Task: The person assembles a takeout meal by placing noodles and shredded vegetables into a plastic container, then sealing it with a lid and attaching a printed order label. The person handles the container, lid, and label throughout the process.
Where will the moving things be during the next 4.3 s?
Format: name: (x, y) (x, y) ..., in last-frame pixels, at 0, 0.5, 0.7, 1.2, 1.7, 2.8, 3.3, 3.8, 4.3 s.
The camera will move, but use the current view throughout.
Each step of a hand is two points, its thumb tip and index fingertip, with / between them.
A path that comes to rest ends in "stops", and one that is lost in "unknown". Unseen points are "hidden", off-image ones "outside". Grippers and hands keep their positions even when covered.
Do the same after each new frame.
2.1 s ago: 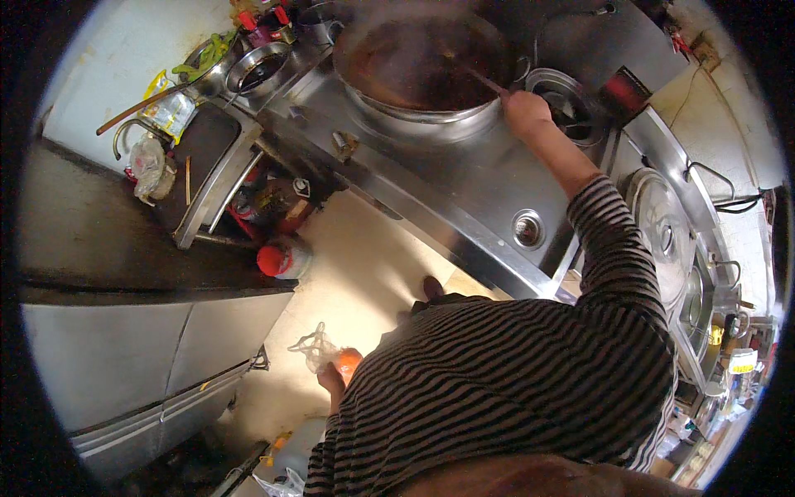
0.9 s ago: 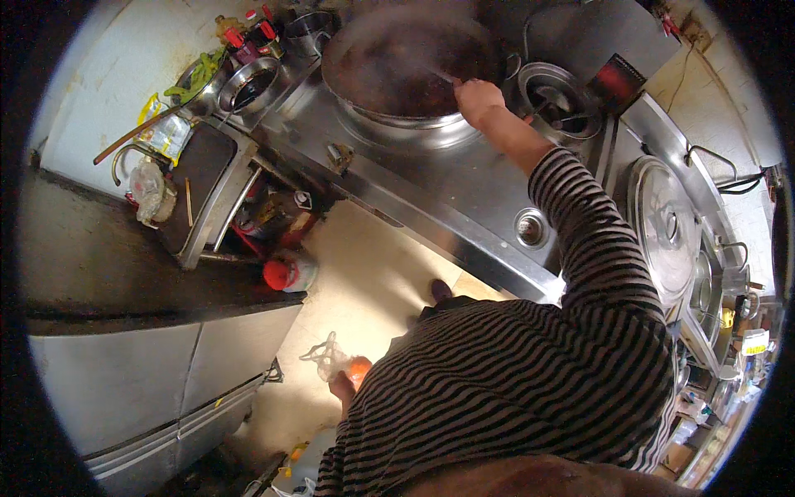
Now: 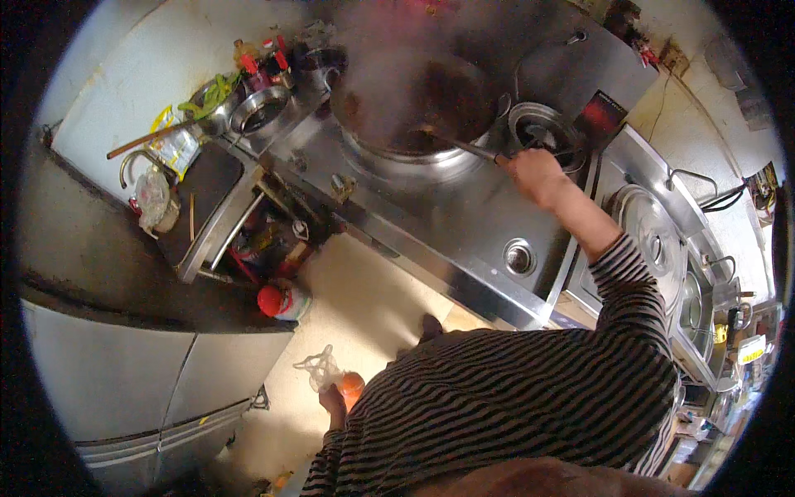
long-handled metal spatula: (465, 147) (429, 128) (439, 116) (470, 126) (459, 153) (452, 134) (464, 141) (422, 120) hidden
clear plastic bag of shredded carrot: (338, 380) (335, 394) (336, 393) (339, 391) (336, 387) (341, 393) (340, 396) (336, 401) (358, 419)
left hand: (331, 384)/(333, 387) (332, 395)/(336, 401) (332, 397)/(333, 400) (336, 395)/(335, 397) (329, 390)/(332, 393) (339, 399)/(338, 399) (334, 399)/(337, 402) (333, 406)/(334, 407) (356, 423)/(353, 427)
right hand: (517, 175)/(507, 166) (462, 155)/(461, 152) (457, 139)/(457, 139) (505, 155)/(500, 146) (511, 185)/(499, 169) (494, 169)/(491, 165) (530, 162)/(514, 150) (445, 152)/(443, 143) (389, 203)/(386, 184)

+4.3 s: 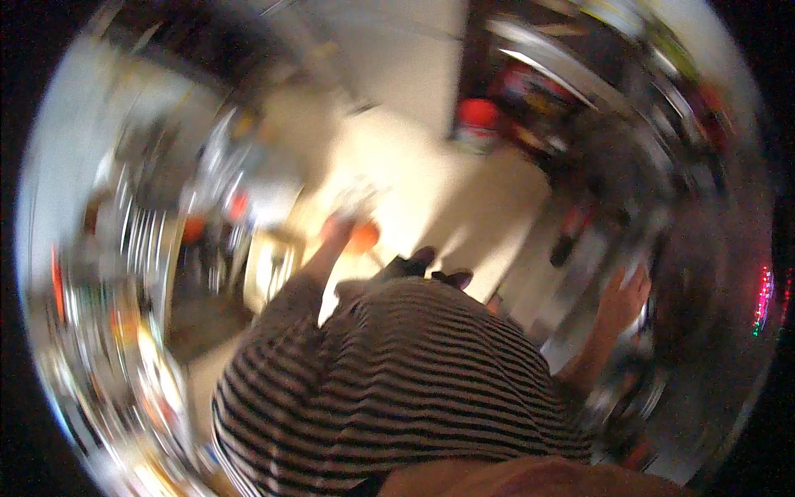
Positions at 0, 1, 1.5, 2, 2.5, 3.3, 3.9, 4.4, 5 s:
clear plastic bag of shredded carrot: (356, 224) (257, 347) (233, 382) (238, 420) (280, 439) (271, 468) (227, 437) (240, 409) (222, 348)
stainless steel fridge door: hidden (219, 361) (219, 361) (219, 361) (219, 361) (219, 361) (221, 364) (235, 385) (231, 393)
left hand: (352, 222)/(346, 218) (257, 341)/(251, 337) (242, 386)/(240, 385) (247, 427)/(248, 428) (283, 445)/(288, 444) (270, 463)/(276, 465) (227, 442)/(229, 441) (237, 415)/(238, 413) (217, 367)/(222, 367)
right hand: (616, 270)/(632, 265) (240, 328)/(242, 330) (220, 383)/(221, 385) (226, 407)/(229, 407) (219, 397)/(221, 398) (208, 406)/(203, 395) (205, 398)/(209, 397) (224, 415)/(226, 420) (222, 421)/(224, 421)

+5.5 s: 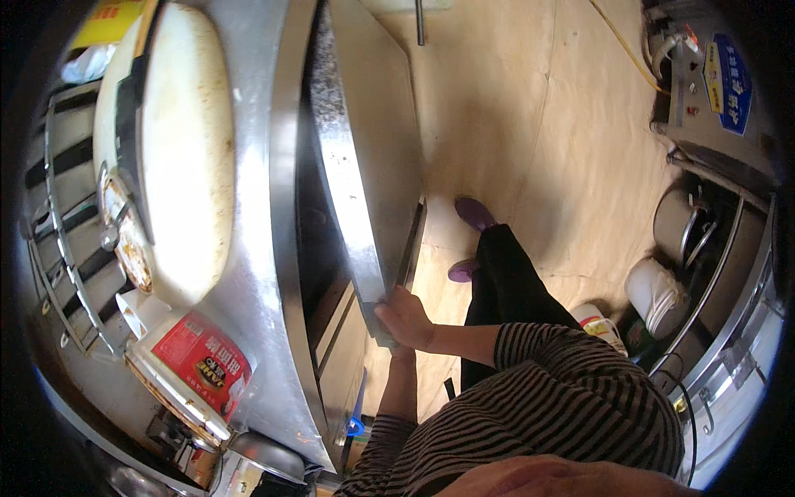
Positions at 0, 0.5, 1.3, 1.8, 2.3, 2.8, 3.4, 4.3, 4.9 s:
stainless steel fridge door: (370, 174) (366, 166) (375, 198) (391, 182) (405, 170) (422, 144) (439, 130) (414, 130) (418, 120)
left hand: (392, 315)/(388, 304) (380, 303)/(370, 297) (395, 319)/(372, 310) (421, 310)/(386, 299) (458, 309)/(420, 302) (504, 308)/(475, 317) (556, 382)/(547, 379) (560, 384)/(546, 382) (569, 354)/(549, 353)
right hand: (376, 306)/(379, 308) (363, 249)/(381, 206) (355, 189)/(392, 157) (362, 142)/(383, 113) (419, 44)/(403, 53) (370, 31)/(360, 41) (331, 24)/(340, 42) (319, 13)/(332, 34) (318, 8)/(330, 31)

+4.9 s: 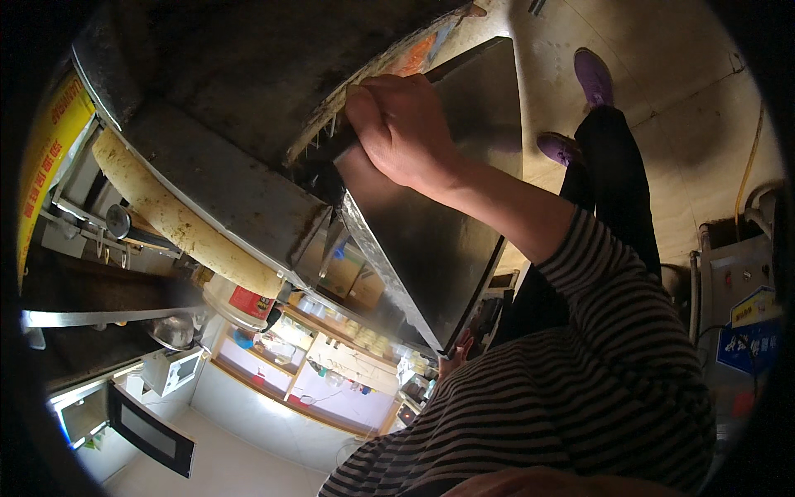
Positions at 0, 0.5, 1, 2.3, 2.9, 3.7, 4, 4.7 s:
stainless steel fridge door: (435, 211) (433, 209) (443, 191) hidden (388, 131) hidden hidden hidden
left hand: (462, 343)/(456, 330) (467, 341)/(456, 321) (476, 317)/(471, 303) (464, 295)/(454, 271) (584, 325)/(583, 315) (483, 310)/(480, 303) (491, 306)/(498, 301) (467, 319)/(471, 315)
right hand: (351, 94)/(366, 125) (332, 95)/(356, 122) (340, 95)/(357, 110) (477, 19)/(456, 39) (362, 160)/(357, 143) (384, 217)/(384, 215) (377, 265)/(378, 265) (400, 279)/(397, 278)

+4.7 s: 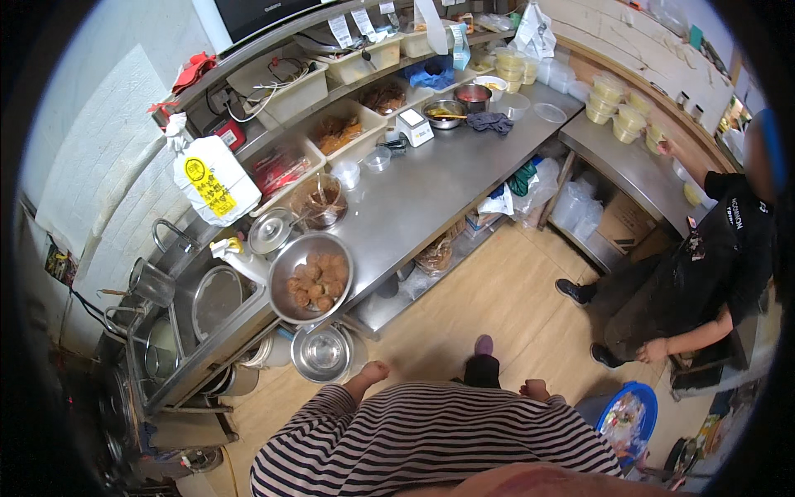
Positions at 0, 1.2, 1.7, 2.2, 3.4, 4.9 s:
left hand: (390, 372)/(387, 374) (339, 126)/(335, 115) outside outside outside (452, 14)/outside
right hand: (519, 391)/(525, 393) (452, 152)/(458, 160) (442, 129)/(450, 133) (443, 133)/(450, 136) (447, 145)/(451, 151) (451, 168)/(456, 170)

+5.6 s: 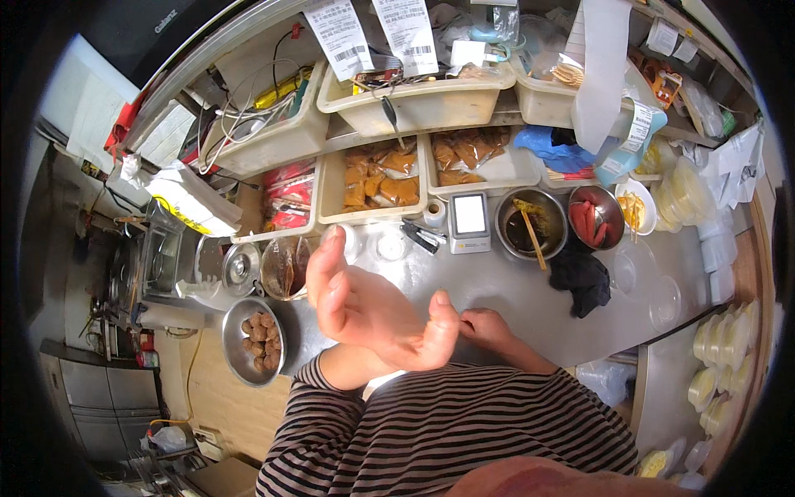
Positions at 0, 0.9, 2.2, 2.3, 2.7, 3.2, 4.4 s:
left hand: (434, 294)/(328, 278) (423, 276)/(358, 249) (346, 385)/(346, 384) (340, 391)/(338, 391) (284, 357)/(282, 360) (302, 362)/(299, 362) (386, 350)/(380, 330)
right hand: (457, 326)/(465, 325) (454, 324)/(462, 322) (272, 330)/(272, 326) (272, 331)/(272, 327) (280, 330)/(275, 314) (271, 334)/(262, 312) (548, 305)/(566, 290)

